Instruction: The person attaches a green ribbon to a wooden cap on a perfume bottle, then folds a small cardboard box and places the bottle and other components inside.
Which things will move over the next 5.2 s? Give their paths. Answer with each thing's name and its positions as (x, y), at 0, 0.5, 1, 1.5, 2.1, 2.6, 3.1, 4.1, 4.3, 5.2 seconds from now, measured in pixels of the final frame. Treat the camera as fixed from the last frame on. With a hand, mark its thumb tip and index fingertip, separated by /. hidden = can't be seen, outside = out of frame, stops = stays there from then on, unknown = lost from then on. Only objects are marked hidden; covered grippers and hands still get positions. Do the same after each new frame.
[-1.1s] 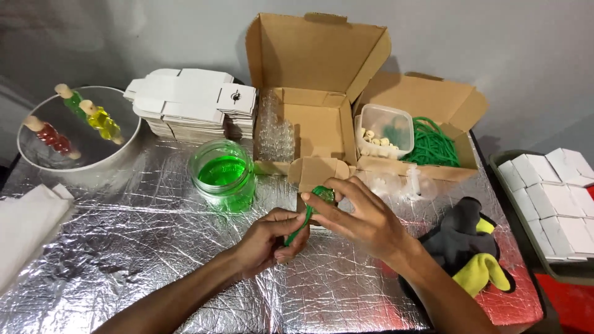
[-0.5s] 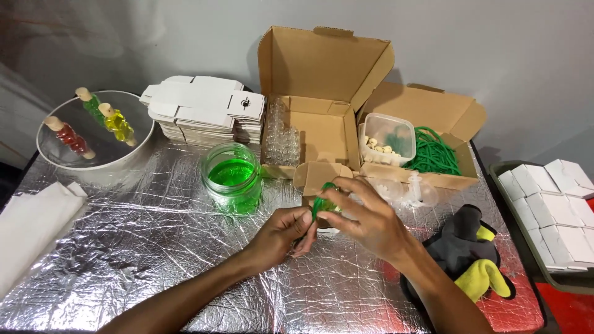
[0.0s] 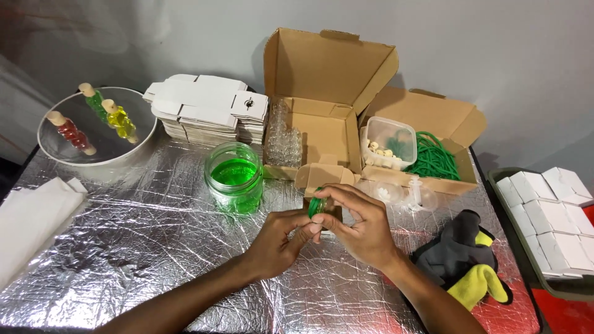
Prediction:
small perfume bottle with wooden cap and green cord: (321, 205) (327, 202) (326, 215) (316, 221) (316, 204) (313, 210) (319, 210) stops
left hand: (317, 225)/(320, 240) (322, 229)/(329, 231) (312, 223)/(314, 229) (307, 218)/(318, 210) (301, 200)/(321, 190) (297, 210)/(308, 200) (304, 233)/(310, 210) (306, 228)/(313, 218) (306, 226)/(316, 218) (307, 226)/(320, 222)
right hand: (315, 219)/(316, 191) (320, 214)/(326, 188) (334, 228)/(327, 200) (331, 237)/(304, 229) (337, 227)/(300, 207) (324, 224)/(305, 212) (318, 223)/(306, 207) (350, 209)/(329, 205) (352, 213)/(328, 208) (349, 219)/(332, 215)

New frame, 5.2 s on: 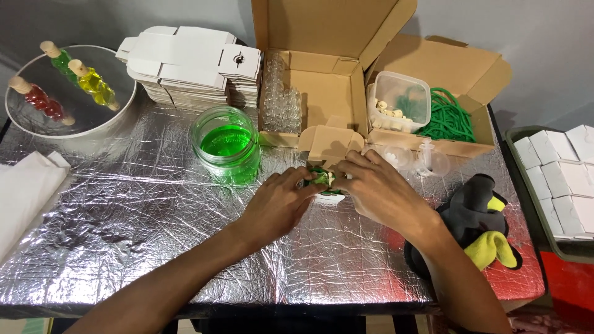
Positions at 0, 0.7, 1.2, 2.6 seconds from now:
small white cardboard box with brown interior: (329, 167) (329, 168) (326, 168) (317, 163)
left hand: (308, 197)/(322, 192) (307, 198)/(322, 191) (308, 204)/(302, 152) (306, 194)/(297, 148)
right hand: (353, 189)/(334, 184) (355, 187)/(336, 169) (355, 179)/(352, 177) (333, 173)/(330, 168)

